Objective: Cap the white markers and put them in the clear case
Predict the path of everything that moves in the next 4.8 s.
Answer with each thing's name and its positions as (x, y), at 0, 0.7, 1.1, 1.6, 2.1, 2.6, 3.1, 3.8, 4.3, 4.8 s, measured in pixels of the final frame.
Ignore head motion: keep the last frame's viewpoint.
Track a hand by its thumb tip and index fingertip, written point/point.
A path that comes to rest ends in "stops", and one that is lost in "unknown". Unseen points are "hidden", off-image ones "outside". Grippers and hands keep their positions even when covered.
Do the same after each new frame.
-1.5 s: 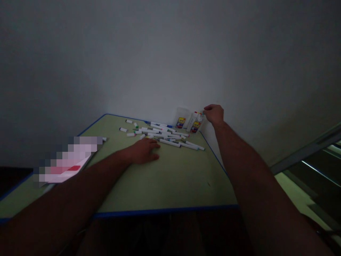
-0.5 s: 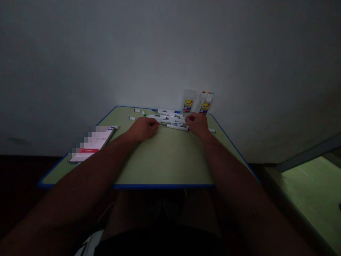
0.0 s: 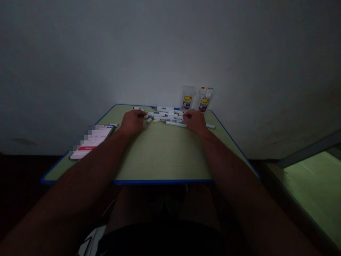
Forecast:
left hand: (143, 118)/(146, 115) (146, 121)/(150, 117) (146, 121)/(150, 117) (147, 122)/(151, 118) (147, 123)/(151, 118) (147, 124)/(151, 119) (147, 124)/(151, 120) (146, 125)/(151, 120) (145, 124)/(150, 119) (146, 126)/(149, 124)
right hand: (185, 116)/(182, 117) (179, 126)/(175, 122) (179, 127)/(176, 126) (179, 128)/(175, 125) (179, 127)/(175, 125) (178, 124)/(175, 120) stops

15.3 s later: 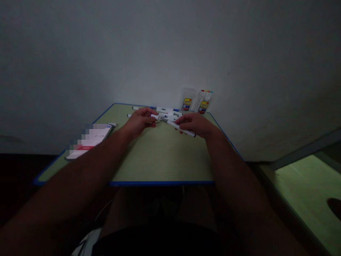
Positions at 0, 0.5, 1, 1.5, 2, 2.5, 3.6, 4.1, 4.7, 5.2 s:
white marker with purple end: (180, 128) (179, 129) (178, 129) (178, 129) (178, 129) (175, 126) (167, 116) (167, 117) (166, 117) (166, 119)
white marker cap with purple end: (155, 117) (157, 120) (158, 120) (158, 120) (159, 122) (158, 123) (149, 114) stops
left hand: (157, 120)/(156, 115) (159, 123)/(159, 118) (160, 124)/(158, 118) (160, 125)/(159, 119) (161, 128)/(161, 120) (162, 127)/(161, 121) (157, 119)/(154, 113) stops
right hand: (179, 129)/(175, 124) (178, 130)/(173, 126) (177, 130)/(173, 126) (177, 130)/(173, 126) (176, 131)/(173, 126) (175, 128)/(174, 124) (178, 113)/(178, 117) (178, 115)/(179, 117) (176, 121)/(178, 117) (175, 117)/(176, 122)

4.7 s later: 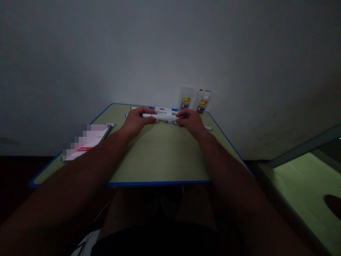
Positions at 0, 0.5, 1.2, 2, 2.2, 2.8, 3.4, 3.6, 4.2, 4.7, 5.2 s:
white marker with purple end: (165, 117) (164, 119) (164, 120) (164, 119) (164, 119) (159, 126) (159, 124) stops
white marker cap with purple end: (147, 115) (147, 114) (148, 114) (148, 112) (148, 112) (150, 110) (148, 109) (149, 110) (155, 107) (153, 106) (152, 106)
left hand: (157, 120)/(154, 114) (157, 120)/(154, 114) (156, 120)/(155, 113) (156, 117)/(151, 111) (155, 116)/(150, 109) (154, 114)/(151, 105) (151, 111)/(149, 104) (153, 113)/(151, 106) (160, 118)/(157, 99) (160, 120)/(155, 100) (160, 118)/(152, 100)
right hand: (175, 121)/(177, 117) (173, 117)/(174, 122) (172, 122)/(173, 124) (172, 126)/(172, 123) (172, 128)/(172, 124) (163, 135)/(164, 134) (164, 135)/(165, 134) (163, 135)/(165, 135) (161, 134)/(162, 133) (162, 132)/(162, 132) (162, 130)/(163, 131)

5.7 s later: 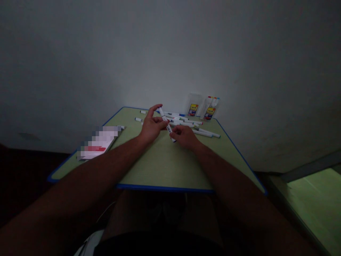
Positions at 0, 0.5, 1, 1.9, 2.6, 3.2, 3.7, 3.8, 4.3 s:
white marker with purple end: (169, 127) (170, 126) (173, 120) (175, 120) stops
white marker cap with purple end: (161, 111) (161, 111) (158, 118) (159, 119) hidden hidden hidden hidden (160, 121)
left hand: (169, 122)/(161, 106) (168, 121)/(161, 107) (161, 119)/(158, 115) (161, 119)/(159, 117) (162, 122)/(161, 121) (162, 121)/(161, 121) (162, 121)/(161, 122) (163, 122)/(162, 121) (163, 124)/(162, 121)
right hand: (170, 134)/(172, 136) (172, 133)/(174, 134) (181, 125)/(182, 126) (187, 120)/(189, 121) (188, 119)/(189, 124) (187, 122)/(187, 121) (186, 123)/(187, 121) (187, 121)/(188, 122) (188, 115)/(189, 123)

